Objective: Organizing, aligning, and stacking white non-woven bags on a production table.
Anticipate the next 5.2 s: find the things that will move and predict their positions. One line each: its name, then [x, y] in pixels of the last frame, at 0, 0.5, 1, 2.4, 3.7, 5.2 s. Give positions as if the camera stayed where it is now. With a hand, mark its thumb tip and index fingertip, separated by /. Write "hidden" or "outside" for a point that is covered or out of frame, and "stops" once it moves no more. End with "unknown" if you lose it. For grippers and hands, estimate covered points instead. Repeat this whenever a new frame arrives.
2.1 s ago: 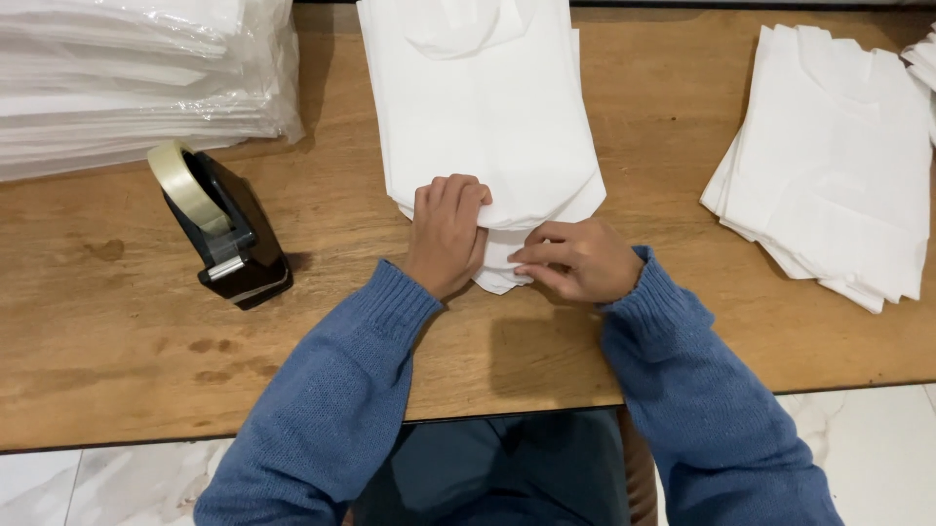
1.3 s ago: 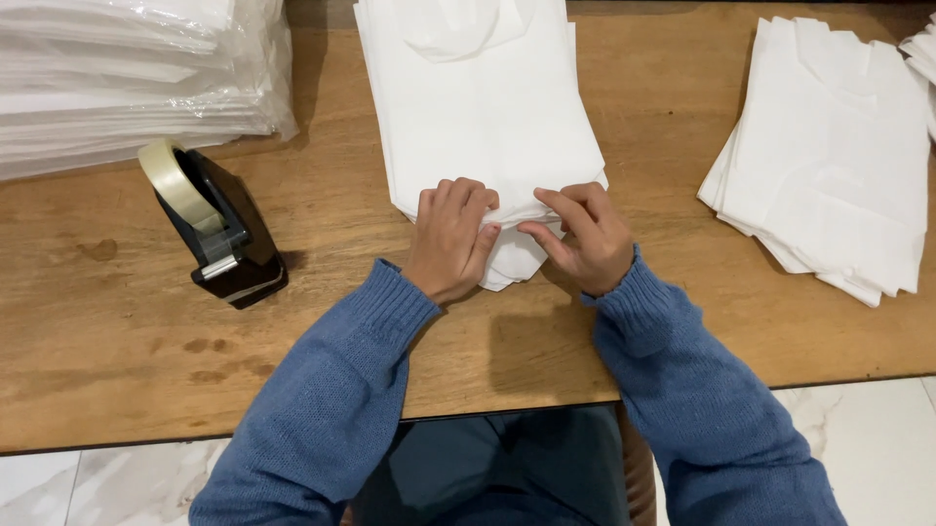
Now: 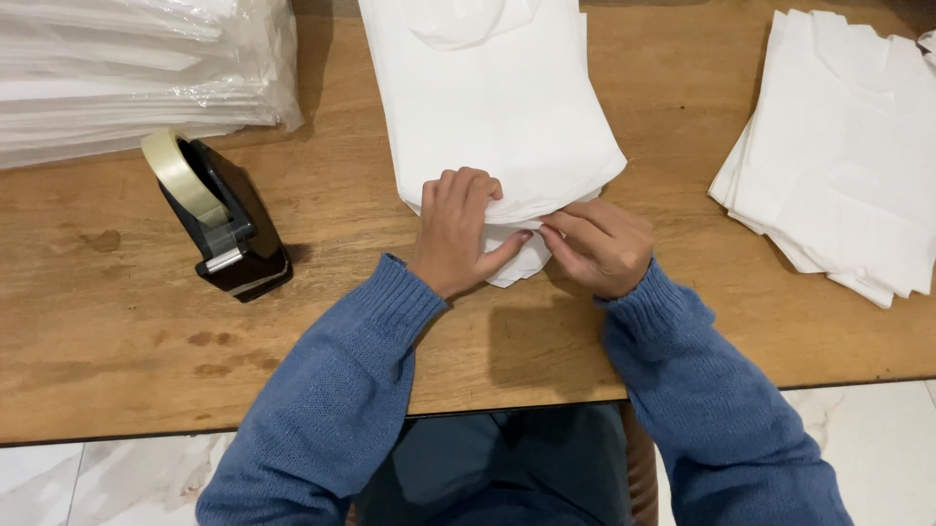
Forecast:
left hand: [522, 232]/[500, 200] [488, 207]/[490, 199] [513, 229]/[503, 203] [492, 214]/[496, 198] [489, 210]/[493, 193] [494, 215]/[490, 180]
right hand: [542, 224]/[544, 221] [537, 267]/[530, 253] [541, 235]/[537, 235] [533, 265]/[547, 265] [513, 276]/[512, 263] [533, 238]/[527, 243]

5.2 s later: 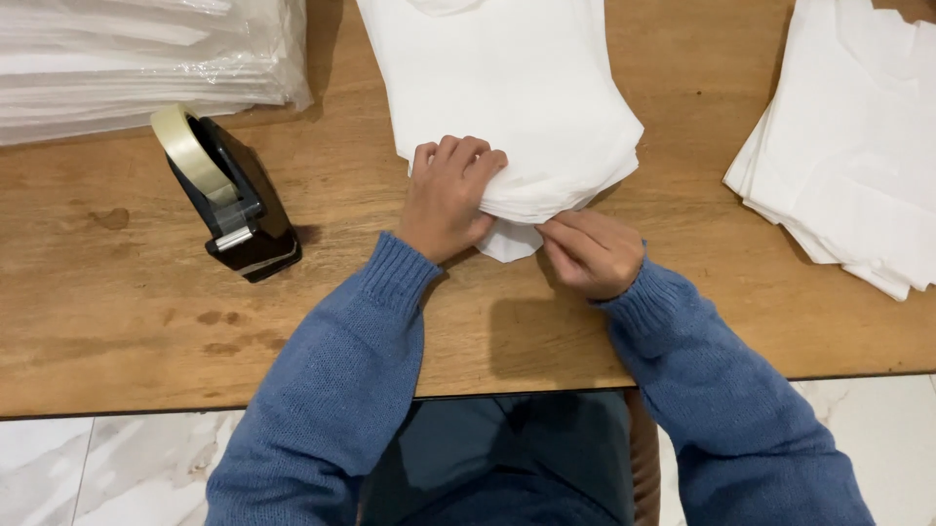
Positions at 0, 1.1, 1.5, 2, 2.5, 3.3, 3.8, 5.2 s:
thick stack of white bags: [500, 91] [497, 123] [508, 126] [534, 149] [576, 133] [616, 130] [611, 153] [631, 135]
left hand: [505, 200]/[502, 163] [504, 274]/[507, 200] [445, 148]/[398, 98] [470, 142]/[407, 138] [494, 161]/[468, 120] [453, 196]/[331, 40] [476, 203]/[455, 127] [465, 161]/[444, 100]
right hand: [545, 223]/[540, 228] [608, 167]/[612, 148] [608, 175]/[621, 177] [600, 171]/[642, 139] [694, 152]/[698, 70] [785, 129]/[738, 24] [704, 202]/[693, 47] [829, 208]/[889, 116]

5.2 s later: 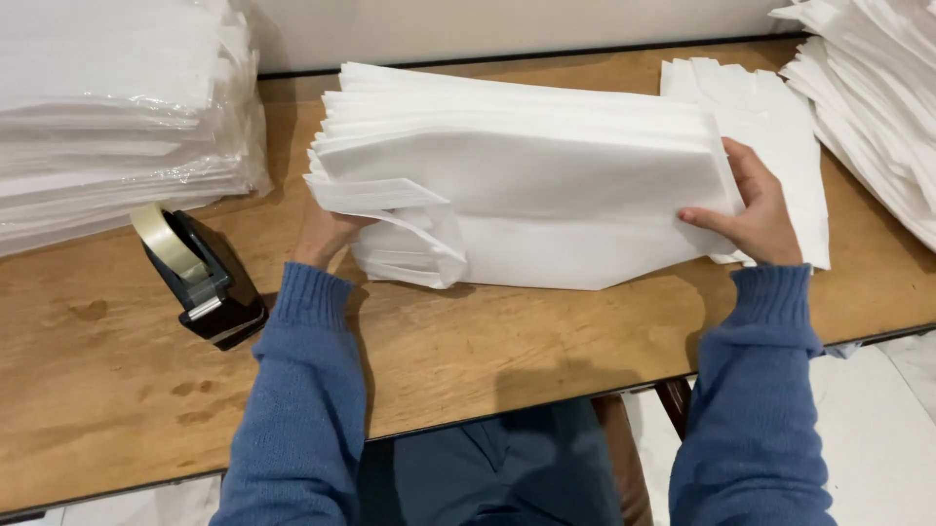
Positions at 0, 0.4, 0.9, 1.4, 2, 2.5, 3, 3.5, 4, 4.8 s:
thick stack of white bags: [526, 178] [482, 161] [464, 156] [468, 145] [478, 136] [483, 132] [480, 129] [462, 202] [462, 205] [455, 184]
left hand: [400, 216]/[379, 172] [386, 215]/[352, 174] [353, 202]/[307, 170] [366, 193]/[311, 159] [366, 195]/[327, 172] [370, 190]/[329, 158] [376, 181]/[352, 165] [358, 200]/[346, 199] [407, 202]/[385, 178] [458, 290]/[449, 292]
right hand: [684, 212]/[706, 140] [629, 188]/[661, 154] [624, 185]/[647, 112] [624, 167]/[639, 132] [628, 166]/[651, 121] [626, 170]/[642, 153] [623, 177]/[631, 154] [582, 187]/[593, 165] [580, 194]/[594, 178] [572, 178]/[585, 165]

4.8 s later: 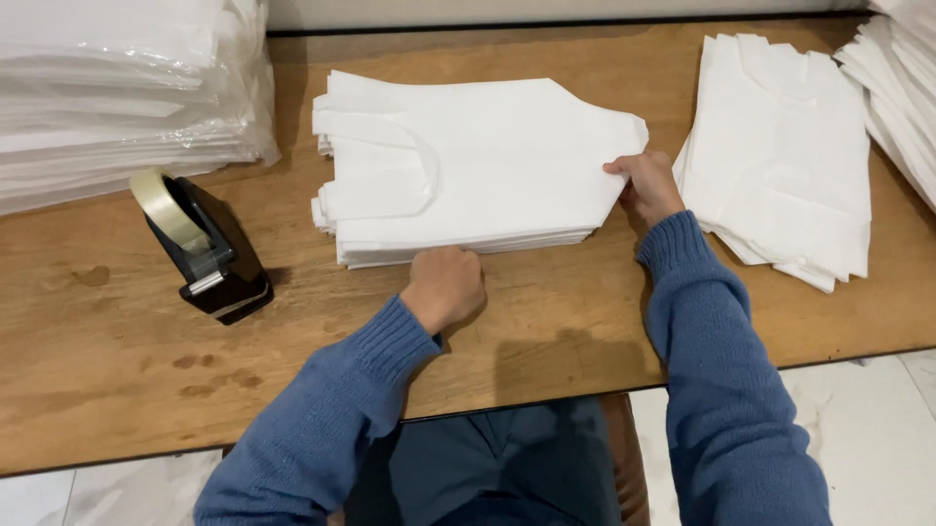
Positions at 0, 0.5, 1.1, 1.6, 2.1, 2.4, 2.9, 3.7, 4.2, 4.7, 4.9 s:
thick stack of white bags: [471, 167] [452, 114] [455, 104] [442, 74] [436, 66] [442, 71] stops
thin bunch of white bags: [781, 155] [781, 155] [781, 155] [781, 155] [781, 155] [781, 155] [781, 155] [790, 151] [757, 162] [536, 97] [486, 239]
left hand: [468, 279]/[458, 280] [458, 209]/[452, 219] [422, 197]/[418, 206] [382, 171]/[380, 183] [377, 164]/[372, 156] [367, 163]/[364, 166] [371, 158]/[366, 152] [643, 208]/[638, 206] [615, 193]/[613, 189] [463, 99]/[430, 66] [396, 124]/[385, 88]
right hand: [596, 165]/[612, 151] [582, 127]/[625, 109] [548, 188]/[539, 190] [530, 165]/[528, 153] [528, 152]/[527, 145] [536, 153]/[528, 146] [538, 159]/[535, 149] [690, 199]/[699, 176] [667, 180]/[676, 183] [641, 224]/[633, 221] [574, 277]/[574, 261]

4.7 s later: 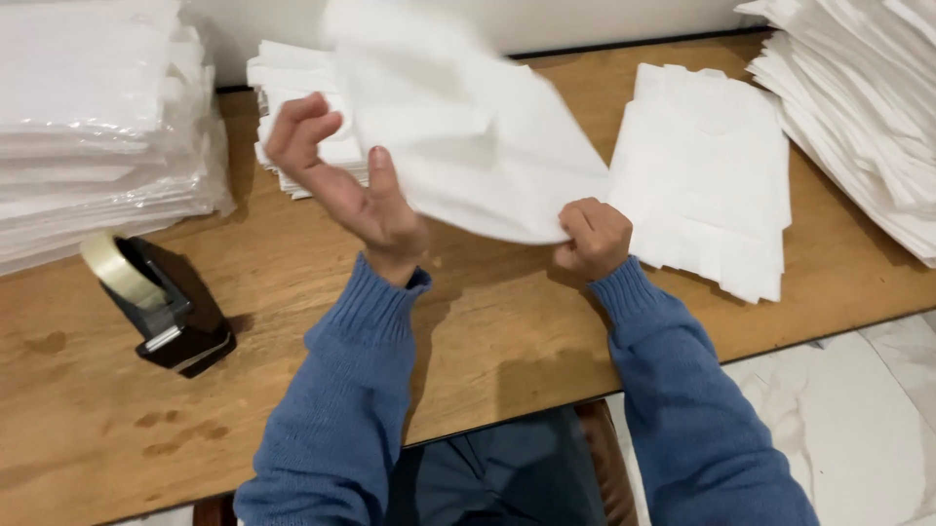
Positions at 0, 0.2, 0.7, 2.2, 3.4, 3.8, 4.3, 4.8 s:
thin bunch of white bags: [461, 131] [438, 265] [414, 265] [415, 259] hidden hidden hidden hidden
thin bunch of white bags: [702, 172] [702, 172] [702, 172] [582, 210] [433, 256] [430, 256] [439, 254] [426, 258]
left hand: [372, 145]/[338, 119] [299, 176]/[286, 145] [482, 295]/[473, 261] [530, 311]/[508, 243] [309, 213]/[287, 194] [376, 237]/[362, 200] [438, 279]/[425, 242] [544, 357]/[539, 279]
right hand: [581, 237]/[573, 235] [530, 292]/[528, 277] [495, 262]/[501, 238] [547, 223]/[530, 209] [479, 212]/[503, 180] [480, 211]/[504, 178] [483, 214]/[498, 188] [616, 204]/[636, 157]

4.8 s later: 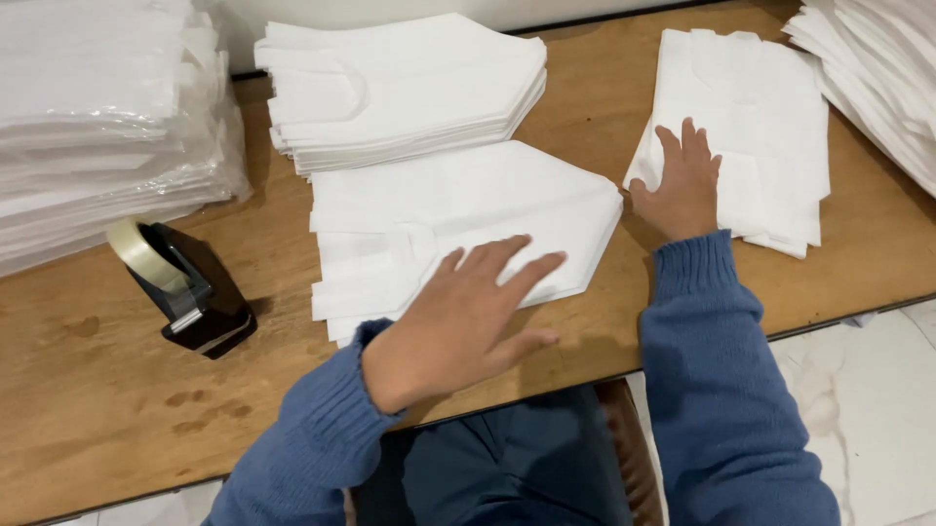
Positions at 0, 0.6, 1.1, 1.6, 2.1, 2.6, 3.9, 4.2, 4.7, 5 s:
thin bunch of white bags: [734, 134] [747, 123] [729, 148] [718, 158] [447, 221] [420, 206] [447, 236] stops
thin bunch of white bags: hidden hidden [719, 131] [719, 131] [719, 131] [719, 131] [719, 131] [716, 153] [670, 95] [407, 170]
left hand: [561, 337]/[555, 258] [623, 258]/[618, 228] [544, 188]/[526, 97] [537, 156]/[521, 74] [352, 128]/[336, 120] [214, 128]/[253, 128] [566, 266]/[570, 224] [577, 273]/[579, 233] [557, 231]/[547, 191] [280, 119]/[300, 108]
right hand: [637, 180]/[659, 130] [802, 132]/[784, 137] [881, 81]/[863, 79] unknown

